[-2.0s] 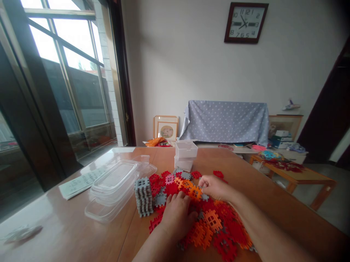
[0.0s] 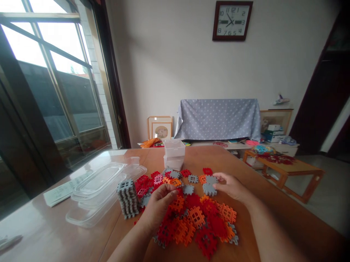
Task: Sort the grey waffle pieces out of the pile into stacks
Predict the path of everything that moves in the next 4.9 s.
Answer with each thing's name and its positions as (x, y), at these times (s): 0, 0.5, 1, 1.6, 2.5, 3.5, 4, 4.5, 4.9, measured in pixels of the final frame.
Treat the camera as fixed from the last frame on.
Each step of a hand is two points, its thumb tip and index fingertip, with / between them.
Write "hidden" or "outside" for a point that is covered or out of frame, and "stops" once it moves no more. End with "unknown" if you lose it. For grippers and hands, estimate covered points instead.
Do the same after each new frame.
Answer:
solid grey waffle piece: (211, 180) (209, 188) (209, 188) hidden hidden (208, 187) (208, 187) hidden hidden
solid grey waffle piece: (189, 190) (189, 190) (189, 190) (189, 190) (186, 192) (182, 194) (211, 180) (209, 187) (209, 187)
left hand: (177, 191)/(177, 193) (179, 192)/(177, 195) (179, 192)/(177, 194) (172, 186)/(170, 186) (175, 189)/(173, 193) (179, 193)/(177, 197) stops
right hand: (214, 185)/(211, 176) (213, 192)/(210, 183) (212, 193)/(208, 184) (199, 189)/(194, 181) (193, 196)/(192, 199) (188, 204)/(181, 183) (214, 185)/(211, 174) (214, 193)/(208, 180) (214, 192)/(208, 181)

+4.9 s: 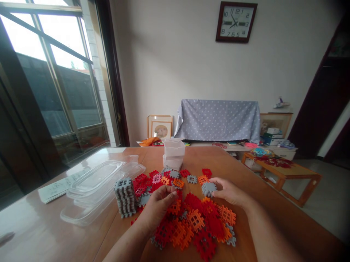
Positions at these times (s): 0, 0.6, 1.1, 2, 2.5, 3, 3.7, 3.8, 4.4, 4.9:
solid grey waffle piece: (174, 174) (174, 174) (174, 174) (174, 174) (177, 175) (182, 176) (191, 178) (194, 178) (192, 183) (204, 177)
left hand: (180, 193)/(176, 196) (180, 193)/(176, 197) (171, 187)/(168, 189) (172, 192)/(173, 188) (174, 182)/(176, 173) (180, 177)/(175, 172) (192, 180)/(195, 180) (196, 186)/(199, 185) (190, 185)/(185, 186) (189, 185)/(184, 185)
right hand: (213, 193)/(207, 182) (212, 193)/(208, 182) (198, 188)/(197, 190) (191, 195)/(187, 193) (222, 169)/(216, 165) (221, 168)/(215, 166) (203, 173)/(198, 176) (200, 177)/(196, 177) (198, 190)/(195, 176) (208, 185)/(204, 172)

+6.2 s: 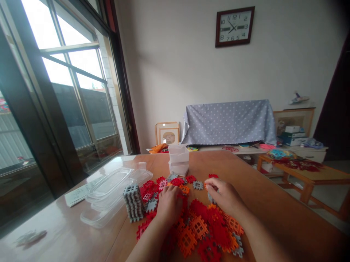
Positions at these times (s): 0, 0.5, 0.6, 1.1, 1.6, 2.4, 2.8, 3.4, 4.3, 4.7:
grey lattice waffle piece: hidden hidden hidden (180, 195) (171, 185) (190, 186) (189, 185) (128, 189) (128, 191) (128, 193)
left hand: (178, 198)/(181, 195) (180, 200)/(182, 192) (180, 200)/(181, 193) (179, 199)/(180, 194) (177, 185)/(175, 185) (191, 196)/(185, 181) (187, 196)/(184, 183) (134, 189)/(124, 185) (133, 194)/(121, 194) (132, 193)/(121, 194)
right hand: (208, 187)/(205, 187) (201, 192)/(197, 191) (200, 193)/(196, 192) (199, 194)/(195, 194) (197, 193)/(194, 196) (198, 185)/(197, 190) (200, 183)/(197, 188) (199, 187)/(197, 191) stops

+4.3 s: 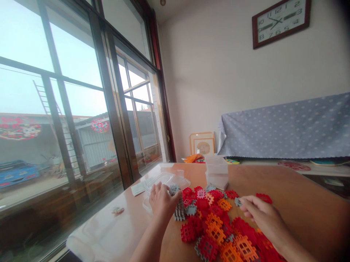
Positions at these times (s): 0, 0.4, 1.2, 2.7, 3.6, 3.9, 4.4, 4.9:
grey lattice waffle piece: (238, 202) (238, 202) (238, 202) (234, 203) (189, 195) (174, 183) (174, 188) (176, 188)
left hand: (178, 193)/(169, 191) (178, 192)/(170, 190) (236, 204)/(235, 198) (239, 211)/(236, 194) (193, 201)/(193, 189) (170, 190)/(168, 183) (170, 192)/(169, 185) (165, 193)/(168, 186)
right hand: (244, 199)/(241, 203) (243, 199)/(240, 203) (270, 190)/(264, 196) (240, 200)/(238, 199) (238, 201)/(234, 202) (239, 202)/(236, 204) stops

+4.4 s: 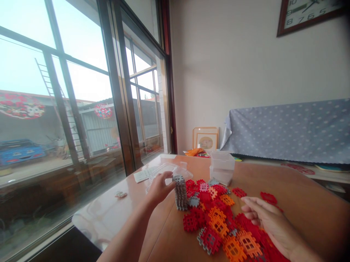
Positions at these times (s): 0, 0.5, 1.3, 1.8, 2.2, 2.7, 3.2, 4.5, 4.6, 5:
solid grey waffle piece: hidden hidden hidden hidden hidden hidden hidden (232, 208) (232, 206) (235, 201)
bunch of red and orange waffle pieces: (225, 227) (225, 227) (225, 227) (229, 232) (230, 219) (228, 215) (228, 212) (229, 224) (230, 224) (232, 227)
left hand: (174, 182)/(173, 175) (169, 183)/(172, 177) (181, 188)/(183, 181) (227, 249)/(229, 210) (221, 221)/(226, 210) (223, 198)/(219, 192) (216, 199)/(218, 193) (224, 218)/(230, 213) (224, 217)/(229, 213) (224, 194)/(225, 201)
right hand: (247, 200)/(243, 201) (247, 200)/(243, 202) (248, 199)/(245, 201) (242, 258)/(229, 208) (235, 238)/(228, 204) (238, 212)/(233, 198) (239, 208)/(234, 196) (238, 216)/(229, 204) (239, 214)/(231, 201) (243, 204)/(240, 202)

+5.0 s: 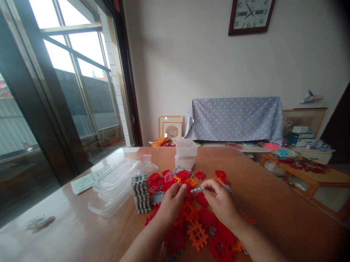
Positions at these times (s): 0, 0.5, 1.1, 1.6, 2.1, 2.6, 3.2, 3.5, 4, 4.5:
solid grey waffle piece: (197, 190) (195, 197) (227, 183) (224, 188) (225, 187) (224, 189) stops
bunch of red and orange waffle pieces: (194, 215) (194, 215) (194, 215) (194, 215) (194, 215) (194, 215) (194, 213) (193, 209) (195, 212) (190, 205)
left hand: (188, 187)/(189, 193) (194, 196)/(189, 190) (192, 193)/(189, 191) (192, 193)/(189, 192) (193, 193)/(189, 193) (193, 193)/(189, 192) outside/(244, 249) (219, 244)/(217, 230) (191, 208)/(191, 204) (190, 205)/(180, 188)
right hand: (205, 191)/(202, 190) (202, 207)/(196, 185) (230, 189)/(226, 176) (228, 194)/(223, 181) (229, 191)/(224, 179) (229, 191)/(224, 179) (223, 186)/(222, 187) (223, 186)/(221, 186) (213, 186)/(211, 185) (177, 174)/(176, 174)

